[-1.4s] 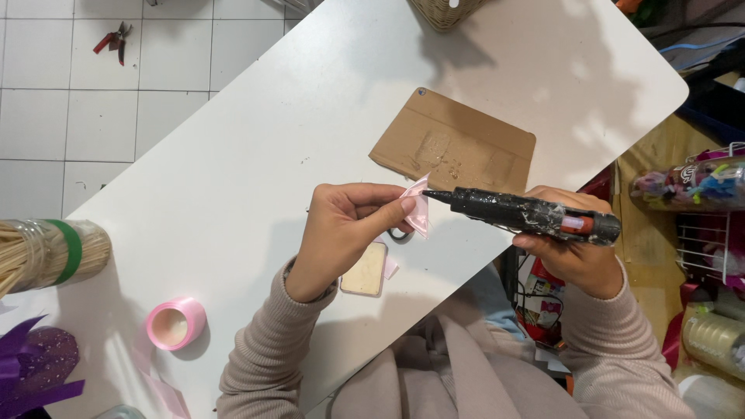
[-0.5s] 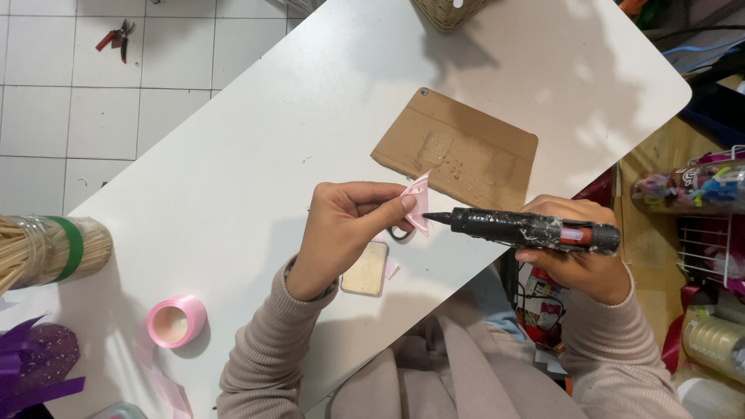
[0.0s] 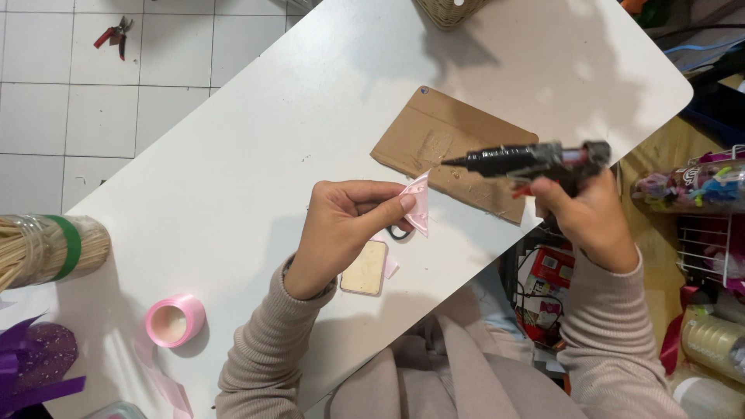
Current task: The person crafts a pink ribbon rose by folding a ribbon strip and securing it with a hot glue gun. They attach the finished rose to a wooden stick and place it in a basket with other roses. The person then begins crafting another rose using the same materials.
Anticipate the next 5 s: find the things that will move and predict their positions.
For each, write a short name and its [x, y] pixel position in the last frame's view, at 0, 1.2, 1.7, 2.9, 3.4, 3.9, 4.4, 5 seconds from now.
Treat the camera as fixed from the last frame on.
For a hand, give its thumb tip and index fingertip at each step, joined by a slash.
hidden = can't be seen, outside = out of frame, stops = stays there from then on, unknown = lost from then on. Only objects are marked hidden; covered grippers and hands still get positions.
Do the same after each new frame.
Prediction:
black hot glue gun: [538, 162] [496, 129] stops
folded pink ribbon rose: [418, 204] [427, 233] [420, 227] [422, 210] [425, 207] [422, 207] [422, 210] [394, 253]
left hand: [412, 201]/[417, 197] [426, 222]/[432, 218] [421, 216]/[428, 211] [410, 210]/[416, 209] [416, 220]/[421, 210] [418, 219]/[425, 213] [422, 232]/[425, 216] [377, 271]/[380, 273]
right hand: [529, 184]/[527, 187] [439, 211]/[443, 210] [433, 215]/[432, 218] [451, 214]/[460, 187] [426, 223]/[426, 240] [432, 226]/[441, 225] [428, 217]/[442, 186] [399, 257]/[394, 248]

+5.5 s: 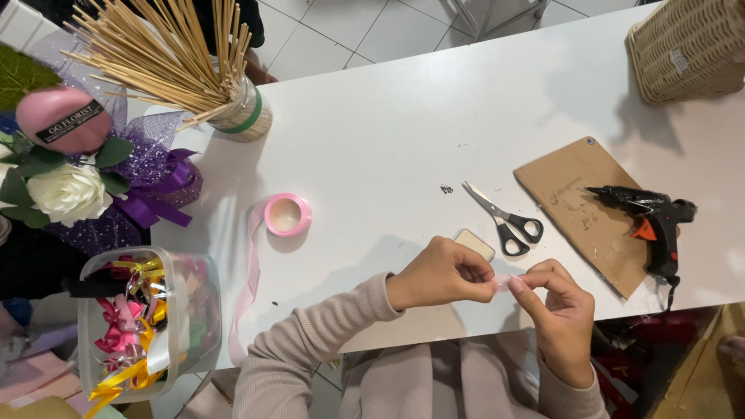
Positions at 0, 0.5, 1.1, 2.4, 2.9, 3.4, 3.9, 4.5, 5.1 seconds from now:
folded pink ribbon rose: [503, 282] [507, 285] [510, 284] [501, 240] [511, 237] [510, 239] [499, 242] stops
left hand: [499, 291]/[489, 293] [505, 289]/[498, 297] [499, 287]/[495, 293] [491, 247]/[491, 246] [451, 202]/[464, 208] [473, 215]/[472, 213] [496, 258]/[498, 234] [491, 245]/[491, 246] [492, 247]/[492, 248]
right hand: [513, 282]/[513, 286] [518, 286]/[515, 287] [517, 292]/[517, 284] [509, 247]/[513, 244] [521, 241]/[522, 239] [522, 242]/[524, 241] [512, 244]/[511, 248] [508, 246]/[511, 244] [504, 248]/[509, 246]

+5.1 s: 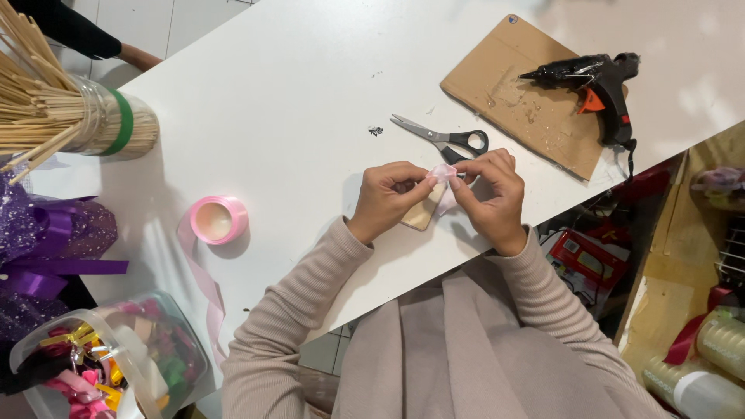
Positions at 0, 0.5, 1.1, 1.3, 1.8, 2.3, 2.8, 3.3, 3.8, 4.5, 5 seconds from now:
black hot glue gun: [595, 77] [595, 77] [595, 77] [595, 77] [600, 77] [615, 165] [578, 190] [576, 192] [583, 189] [586, 172] [579, 101]
folded pink ribbon rose: [442, 173] [445, 177] [444, 180] [442, 179] [439, 167] [481, 154] [495, 159] stops
small beige rectangular card: [421, 211] [421, 211] [421, 211] [421, 211] [421, 211] [382, 166] stops
left hand: [436, 178]/[437, 179] [442, 191]/[431, 149] [447, 194]/[446, 187] [442, 186]/[443, 179] [433, 174]/[432, 170] [473, 162]/[474, 160] [489, 167]/[491, 166] stops
right hand: [448, 175]/[453, 171] [455, 176]/[460, 174] [454, 195]/[451, 197] [475, 186]/[481, 173] [600, 115]/[621, 104] [587, 190]/[595, 165] [560, 208]/[567, 194] [560, 207]/[573, 206] [566, 205]/[578, 197] [566, 187]/[579, 175] [601, 115]/[593, 128]

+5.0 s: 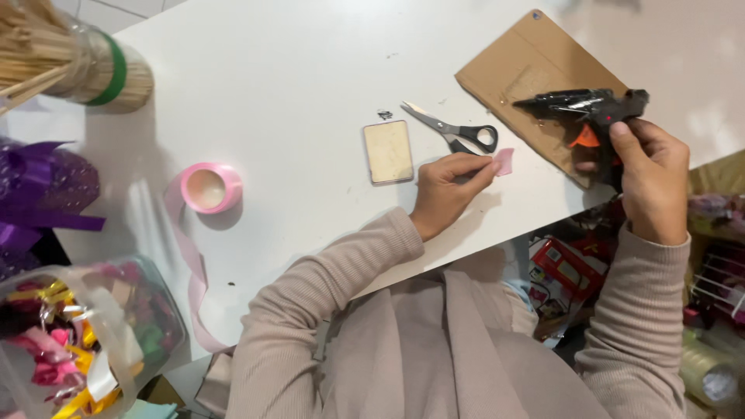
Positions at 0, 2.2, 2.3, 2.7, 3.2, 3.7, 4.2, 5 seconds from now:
folded pink ribbon rose: [503, 162] [492, 159] [498, 163] [526, 194] [515, 191] [520, 203] [534, 211] [528, 212]
wooden skewer: hidden hidden hidden [649, 227] [656, 225] [658, 225] [674, 234] [676, 238]
left hand: [494, 167]/[495, 164] [485, 164]/[487, 160] [489, 167]/[490, 163] [517, 196]/[515, 197] [508, 195]/[507, 195] [513, 206]/[509, 209] [511, 226]/[522, 212] [527, 232]/[522, 204]

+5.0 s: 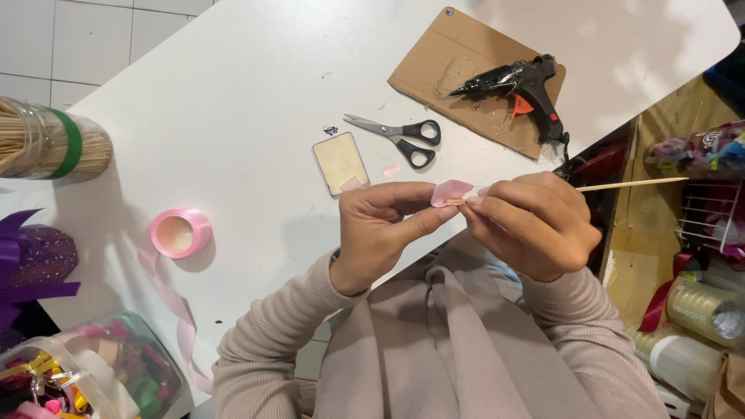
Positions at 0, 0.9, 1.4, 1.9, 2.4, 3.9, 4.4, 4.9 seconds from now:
folded pink ribbon rose: [451, 193] [429, 183] [442, 177] [434, 184] [453, 188] [454, 188] [438, 194] [433, 192]
left hand: [455, 212]/[446, 187] [431, 190]/[427, 176] [448, 199]/[445, 172] [433, 186]/[435, 176] [452, 206]/[410, 156] [447, 205]/[444, 194] [435, 199]/[430, 199] [425, 193]/[422, 203]
right hand: [463, 199]/[471, 204] [442, 185]/[438, 185] [452, 182]/[448, 183] [439, 186]/[437, 187] [465, 198]/[467, 196] [452, 202]/[457, 199] [441, 204]/[442, 198] [455, 200]/[436, 198]

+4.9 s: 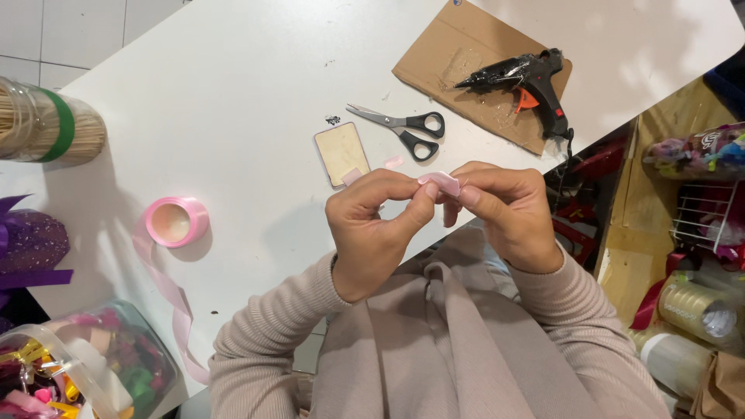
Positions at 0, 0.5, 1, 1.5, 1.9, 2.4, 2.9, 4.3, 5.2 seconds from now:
folded pink ribbon rose: [441, 183] [444, 188] [456, 182] [466, 191] [469, 236] [460, 272] [477, 265] [478, 304] [471, 321]
left hand: [434, 184]/[430, 194] [441, 185]/[437, 192] [453, 204]/[453, 186] [465, 204]/[456, 180] [466, 226]/[452, 203] [472, 253]/[445, 224] [479, 255]/[467, 241] [483, 302]/[481, 296] [480, 321]/[491, 312]
right hand: [463, 192]/[443, 190] [453, 193]/[446, 191] [458, 186]/[457, 181] [466, 195]/[466, 194] [460, 237]/[468, 227] [458, 266]/[471, 229] [488, 261]/[523, 257] [468, 290]/[471, 285] [467, 298]/[470, 293]

